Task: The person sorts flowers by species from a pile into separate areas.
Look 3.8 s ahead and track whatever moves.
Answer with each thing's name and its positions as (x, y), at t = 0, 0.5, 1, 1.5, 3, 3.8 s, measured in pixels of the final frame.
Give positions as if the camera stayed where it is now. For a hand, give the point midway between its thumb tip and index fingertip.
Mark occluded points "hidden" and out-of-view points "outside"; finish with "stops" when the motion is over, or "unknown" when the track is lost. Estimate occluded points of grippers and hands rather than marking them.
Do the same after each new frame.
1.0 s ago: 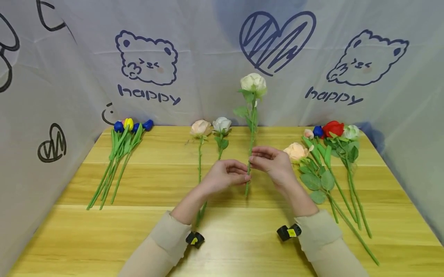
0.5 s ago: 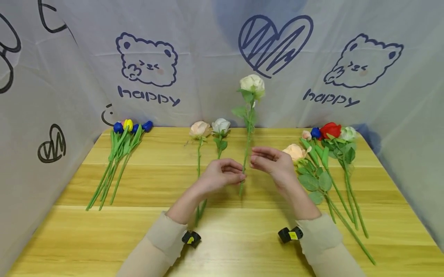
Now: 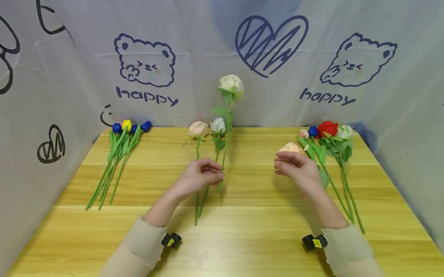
cream white rose: (229, 121) (208, 132) (205, 137) stops
red rose: (339, 161) (339, 161) (339, 161) (339, 161) (338, 154) (284, 140)
left hand: (221, 172) (200, 178) (198, 182) (199, 183) (199, 183) (226, 162)
right hand: (273, 158) (321, 164) (347, 173) (339, 179) (335, 176) (282, 166)

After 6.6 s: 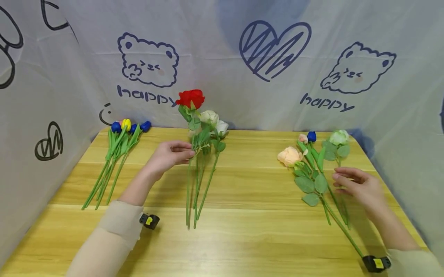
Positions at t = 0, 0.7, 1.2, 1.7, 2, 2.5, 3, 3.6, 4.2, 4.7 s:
red rose: (194, 144) (187, 151) (191, 155) stops
pale green rose: (339, 164) (339, 164) (339, 164) (339, 164) (339, 166) (341, 164) (335, 150) (286, 147) (239, 147) (239, 148)
left hand: (193, 149) (188, 156) (192, 160) (193, 161) (193, 161) (191, 161) (190, 153) (228, 153) (241, 160) (240, 161)
right hand: (326, 171) (341, 184) (337, 182) (331, 181) (331, 182) (334, 179) (324, 170) (284, 171) (244, 176) (240, 180)

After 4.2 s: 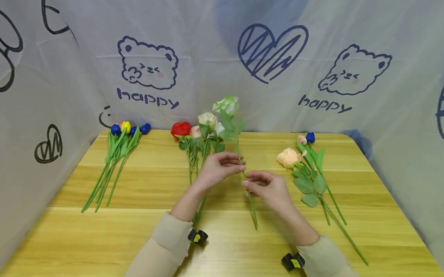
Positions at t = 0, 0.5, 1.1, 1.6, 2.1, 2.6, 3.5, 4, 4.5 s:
pale green rose: (238, 148) (237, 149) (237, 147) (227, 143) (224, 149) (223, 150) (225, 153) (233, 161) (233, 161)
large peach rose: (316, 192) (316, 192) (316, 192) (316, 192) (316, 192) (316, 192) (319, 192) (317, 185) (303, 159)
left hand: (240, 161) (239, 162) (237, 160) (227, 155) (222, 158) (221, 159) (221, 162) (220, 160) (229, 156)
right hand: (243, 177) (240, 181) (248, 174) (290, 168) (320, 189) (317, 199) (318, 203) (313, 195) (294, 172)

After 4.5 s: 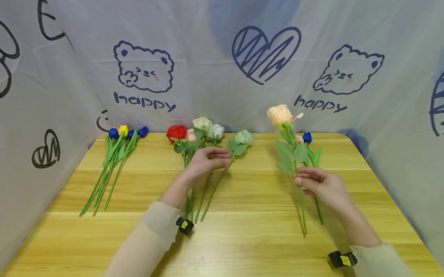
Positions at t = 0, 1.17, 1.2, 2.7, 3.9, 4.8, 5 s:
large peach rose: (293, 158) (247, 134) (247, 134) (227, 136) (215, 152) stops
left hand: (226, 157) (242, 173) (242, 173) (222, 170) (203, 183) stops
right hand: (291, 172) (243, 153) (243, 153) (276, 156) (317, 185) stops

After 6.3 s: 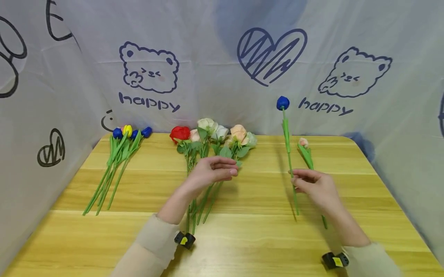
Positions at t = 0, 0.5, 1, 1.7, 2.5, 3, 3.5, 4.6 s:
blue tulip: (289, 152) (244, 150) (241, 153) (242, 153) (217, 152) (173, 150) (130, 150) (125, 161)
left hand: (233, 166) (241, 160) (240, 161) (240, 162) (215, 157) (175, 153) (137, 153) (128, 164)
right hand: (286, 172) (249, 176) (243, 180) (241, 181) (273, 172) (308, 175) (317, 185) (314, 187)

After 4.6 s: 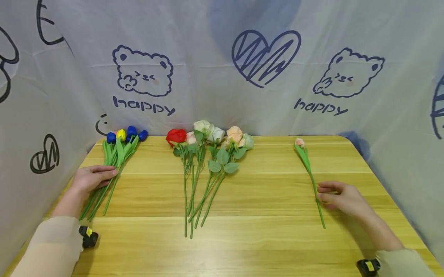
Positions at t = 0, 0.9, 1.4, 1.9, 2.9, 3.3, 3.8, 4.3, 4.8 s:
pale pink tulip: (312, 178) (312, 178) (307, 174) (288, 160) (240, 154) (239, 155) (238, 152) (224, 148) (202, 155)
left hand: (123, 168) (121, 165) (124, 161) (171, 149) (238, 159) (237, 161) (236, 158) (221, 153) (202, 156)
right hand: (310, 187) (309, 189) (307, 186) (288, 177) (242, 177) (240, 179) (238, 177) (241, 175) (259, 176)

